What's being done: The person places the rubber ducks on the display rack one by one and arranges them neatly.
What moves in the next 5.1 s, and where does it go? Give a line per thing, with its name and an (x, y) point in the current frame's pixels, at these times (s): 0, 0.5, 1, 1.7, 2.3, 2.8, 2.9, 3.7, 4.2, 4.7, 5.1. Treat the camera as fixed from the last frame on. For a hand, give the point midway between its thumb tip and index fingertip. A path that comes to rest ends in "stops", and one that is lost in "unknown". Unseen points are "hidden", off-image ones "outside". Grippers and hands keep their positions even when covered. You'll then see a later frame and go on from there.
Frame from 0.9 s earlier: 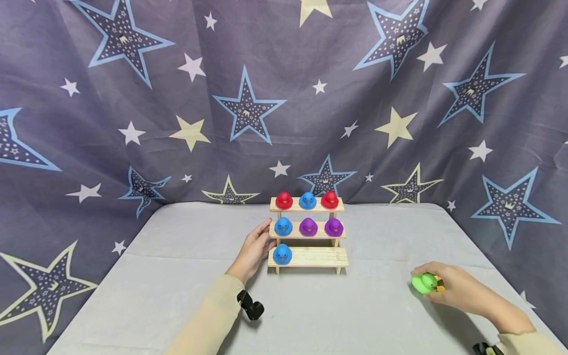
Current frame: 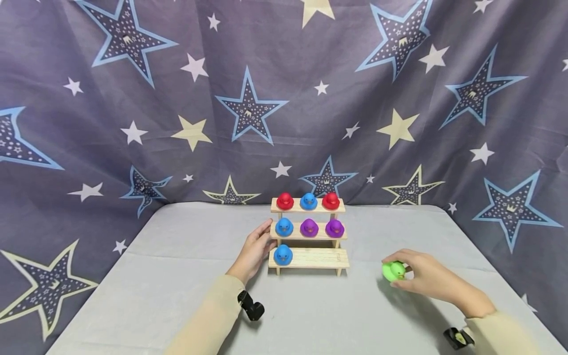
green rubber duck: (394, 271) (359, 262) (334, 258) (313, 256) stops
right hand: (380, 272) (347, 263) (322, 257) (301, 255) (300, 254) (298, 254) (298, 254) (311, 255) (342, 255) (386, 257) (418, 263)

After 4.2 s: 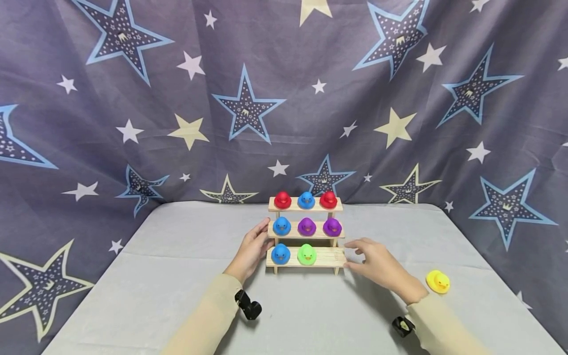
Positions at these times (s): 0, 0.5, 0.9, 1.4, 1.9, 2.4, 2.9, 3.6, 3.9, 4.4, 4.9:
yellow rubber duck: (438, 282) (438, 282) (438, 282) (438, 282) (438, 280) (438, 281) (438, 280) (428, 272) (414, 267) (379, 261) (345, 259)
right hand: (340, 254) (383, 256) (415, 262) (427, 270) (423, 277) (424, 278) (424, 278) (413, 271) (399, 266) (367, 260) (334, 257)

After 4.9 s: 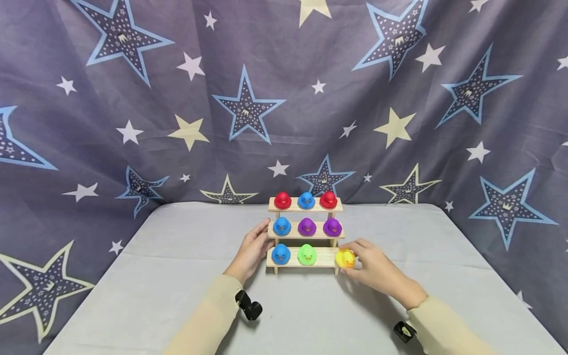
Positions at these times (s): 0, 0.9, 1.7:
yellow rubber duck: (345, 258) (334, 255) hidden
right hand: (335, 257) (322, 253) unknown

